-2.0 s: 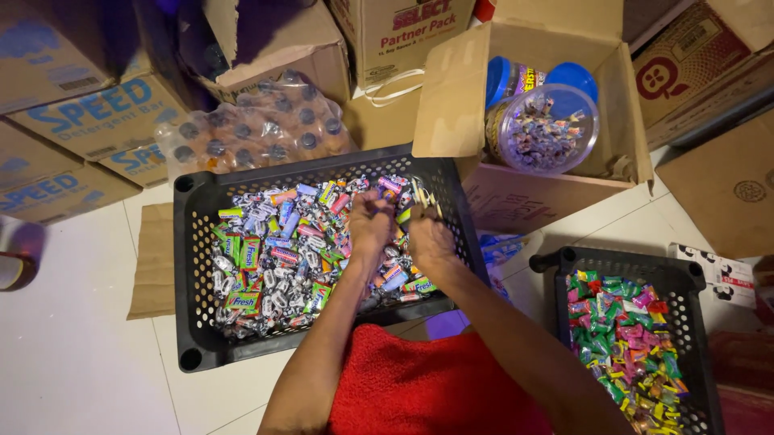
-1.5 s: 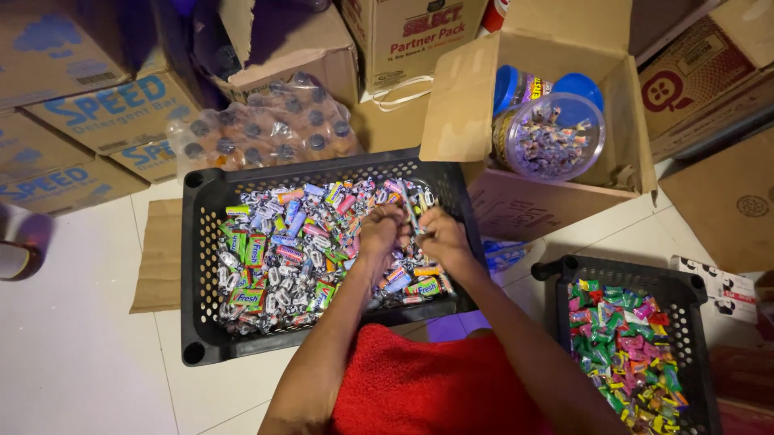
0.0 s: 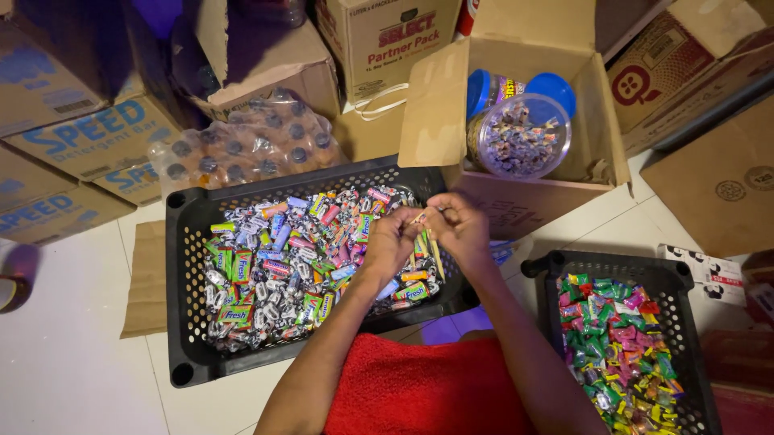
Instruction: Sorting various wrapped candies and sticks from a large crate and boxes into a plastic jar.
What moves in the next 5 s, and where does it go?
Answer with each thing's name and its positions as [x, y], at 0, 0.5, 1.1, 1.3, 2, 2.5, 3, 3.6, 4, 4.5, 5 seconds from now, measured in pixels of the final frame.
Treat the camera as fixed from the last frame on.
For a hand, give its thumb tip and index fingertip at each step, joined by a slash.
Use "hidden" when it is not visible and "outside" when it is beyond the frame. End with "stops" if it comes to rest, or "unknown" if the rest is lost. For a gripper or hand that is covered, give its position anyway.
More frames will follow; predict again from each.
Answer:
bunch of wrapped wafer sticks: [420, 219] [428, 219] [492, 229] [550, 210] [616, 154] [620, 144] [558, 118] hidden hidden hidden hidden
bunch of wrapped wafer sticks: [421, 245] [421, 245] [421, 245] [421, 245] [421, 245] [421, 245] [421, 245] [421, 245] [421, 245] [406, 248] [394, 249]
left hand: [419, 224]/[425, 215] [418, 227]/[428, 215] [458, 212]/[455, 193] [489, 185]/[485, 158] [552, 158]/[556, 137] [546, 195]/[556, 172] [538, 227]/[549, 177] [500, 218]/[518, 194] [395, 228]/[396, 218] [397, 252]/[389, 238] [389, 251]/[390, 239]
right hand: [431, 209]/[429, 205] [432, 217]/[429, 211] [520, 237]/[523, 223] [597, 242]/[606, 224] [674, 186]/[687, 174] [668, 176]/[682, 160] [576, 140]/[569, 123] [569, 154]/[560, 139] [439, 236]/[432, 229] [403, 259]/[397, 239] [399, 257]/[401, 246]

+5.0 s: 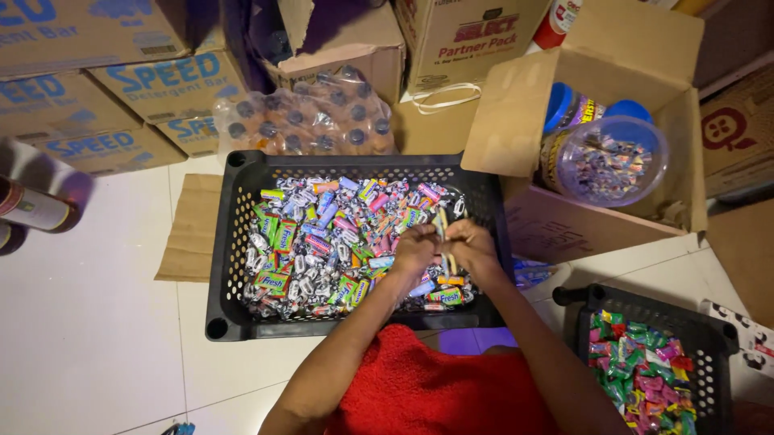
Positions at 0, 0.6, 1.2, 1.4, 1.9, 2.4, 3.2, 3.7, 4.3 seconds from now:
bunch of wrapped wafer sticks: [444, 239] [442, 239] [450, 234] [449, 234] [450, 232] [451, 232] [445, 223] [455, 219] [459, 220]
left hand: [434, 240]/[437, 229] [437, 225]/[439, 216] [442, 225]/[445, 213] [440, 224]/[443, 219] [443, 219]/[445, 219] [446, 223]/[445, 222] [448, 223]/[444, 219] [433, 212]/[434, 204] [424, 202]/[436, 197]
right hand: [443, 248]/[447, 238] [441, 244]/[447, 238] [452, 239]/[452, 231] [452, 239]/[454, 230] [455, 232]/[451, 227] [460, 233]/[454, 226] [460, 238]/[457, 225] [478, 246]/[484, 217] [494, 229]/[487, 224]

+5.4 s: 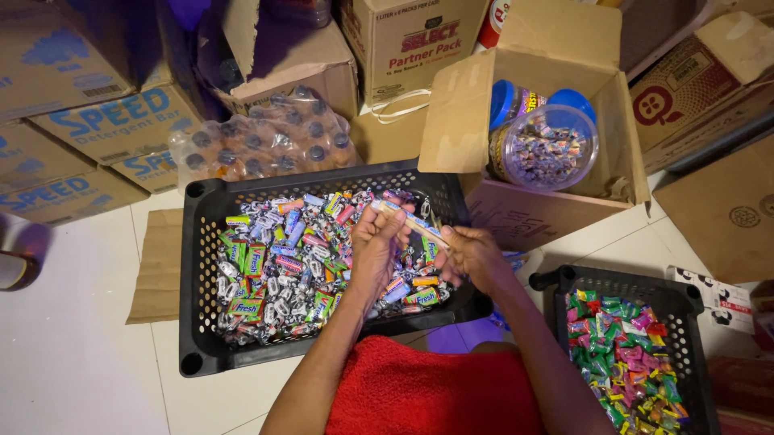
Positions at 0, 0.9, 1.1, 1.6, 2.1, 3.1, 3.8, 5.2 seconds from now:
bunch of wrapped wafer sticks: [414, 224] [439, 215] [473, 214] [641, 140] [587, 119] hidden hidden hidden
wrapped wafer sticks: [453, 268] [453, 268] [453, 268] [453, 268] hidden hidden hidden [407, 236]
left hand: [398, 212]/[397, 201] [397, 203]/[402, 197] [431, 199]/[434, 189] [531, 208]/[543, 177] [529, 214]/[542, 169] [407, 250]/[414, 242] [414, 276]/[409, 262] [408, 243]/[408, 225]
right hand: [448, 228]/[440, 246] [470, 232]/[468, 219] [511, 234]/[510, 221] [686, 172]/[698, 158] [614, 142]/[605, 119] [446, 259]/[439, 247] [433, 266]/[432, 246] [424, 255]/[426, 245]

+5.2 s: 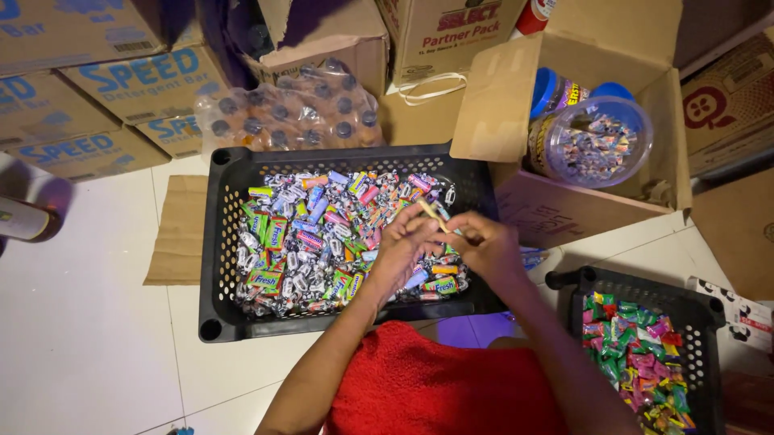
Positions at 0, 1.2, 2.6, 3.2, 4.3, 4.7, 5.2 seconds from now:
wrapped wafer sticks: [434, 217] [436, 237] [455, 223] [552, 220] [730, 143] [674, 136] hidden
left hand: [435, 225]/[435, 207] [431, 227]/[429, 216] [414, 215]/[414, 210] [494, 208]/[498, 200] [577, 206]/[580, 181] [579, 206]/[584, 183] [583, 204]/[592, 180]
right hand: [450, 238]/[452, 228] [440, 232]/[442, 232] [470, 231]/[471, 220] [575, 235]/[575, 223] [682, 147]/[680, 126] [638, 149]/[637, 135] [685, 151]/[706, 132]

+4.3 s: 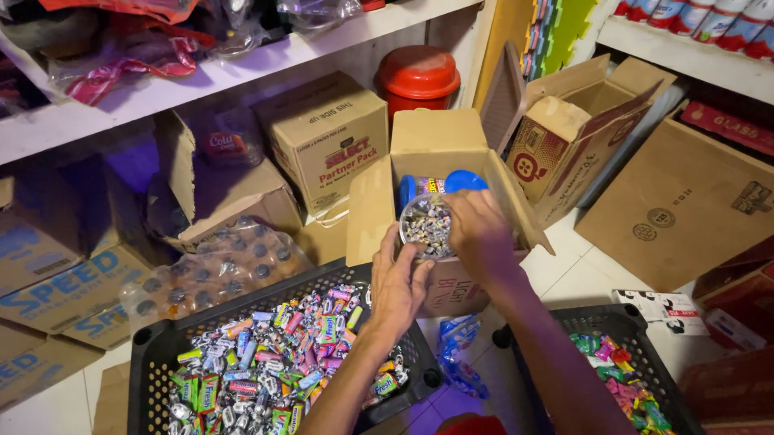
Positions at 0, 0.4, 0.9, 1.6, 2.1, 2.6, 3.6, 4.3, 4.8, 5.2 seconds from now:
clear plastic jar: [431, 226] [431, 226] [431, 226] [451, 211] [441, 225] [406, 273] [354, 249] [346, 224] [346, 233] [342, 250]
round blue jar lid: [466, 182] [466, 182] [466, 182] [466, 182] [466, 182] [466, 182] [466, 182] [466, 182] [456, 199] [429, 134]
left hand: [430, 266]/[422, 248] [430, 266]/[424, 248] [431, 264]/[426, 245] [383, 252]/[382, 239] [340, 256]/[407, 249] [326, 288]/[382, 274] [290, 274]/[335, 256] [286, 267]/[324, 228] [278, 276]/[324, 240] [268, 292]/[319, 256]
right hand: [458, 207]/[447, 196] [446, 215]/[439, 206] [468, 208]/[470, 193] [489, 192]/[487, 184] [488, 170]/[474, 149] [391, 208]/[384, 201] [432, 182]/[415, 187] [438, 224]/[448, 210] [437, 224]/[442, 210] [445, 159]/[466, 125]

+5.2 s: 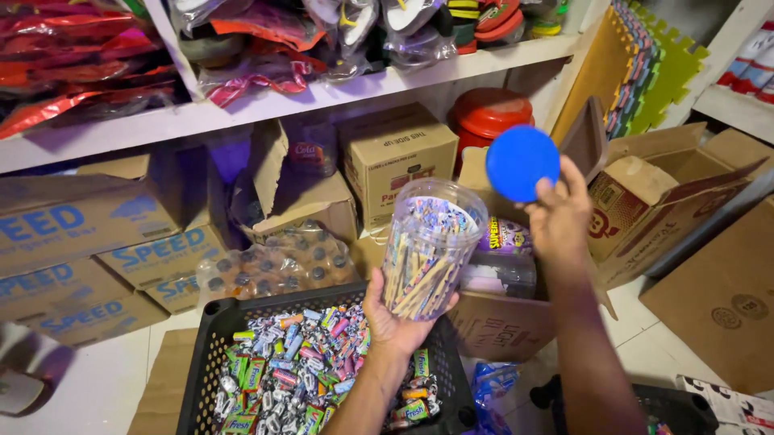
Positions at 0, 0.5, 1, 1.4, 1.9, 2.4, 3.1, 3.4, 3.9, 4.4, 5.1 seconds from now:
clear plastic jar: [431, 250] [433, 263] [443, 270] [449, 275] [464, 295] [462, 294] [435, 278] [456, 288] [468, 298] [458, 286] [425, 279]
round blue jar lid: [524, 163] [430, 244] [323, 320] hidden hidden hidden [434, 259] [454, 270] [466, 293] [468, 270] [482, 250]
left hand: [370, 270]/[413, 251] [372, 281]/[413, 263] [383, 282]/[426, 266] [386, 279]/[436, 272] [405, 279]/[465, 289] [399, 285]/[450, 285] [388, 297]/[382, 272] [391, 297]/[400, 274] [407, 290]/[462, 289] [393, 284]/[434, 278] [364, 286]/[374, 270]
right hand: [540, 184]/[564, 157] [484, 198]/[476, 193] [451, 265]/[447, 199] [486, 275]/[454, 215] [514, 306]/[465, 245] [521, 313]/[472, 253] [474, 247]/[457, 198] [501, 274]/[478, 208] [513, 305]/[476, 229] [491, 250]/[471, 206] [466, 246]/[448, 208]

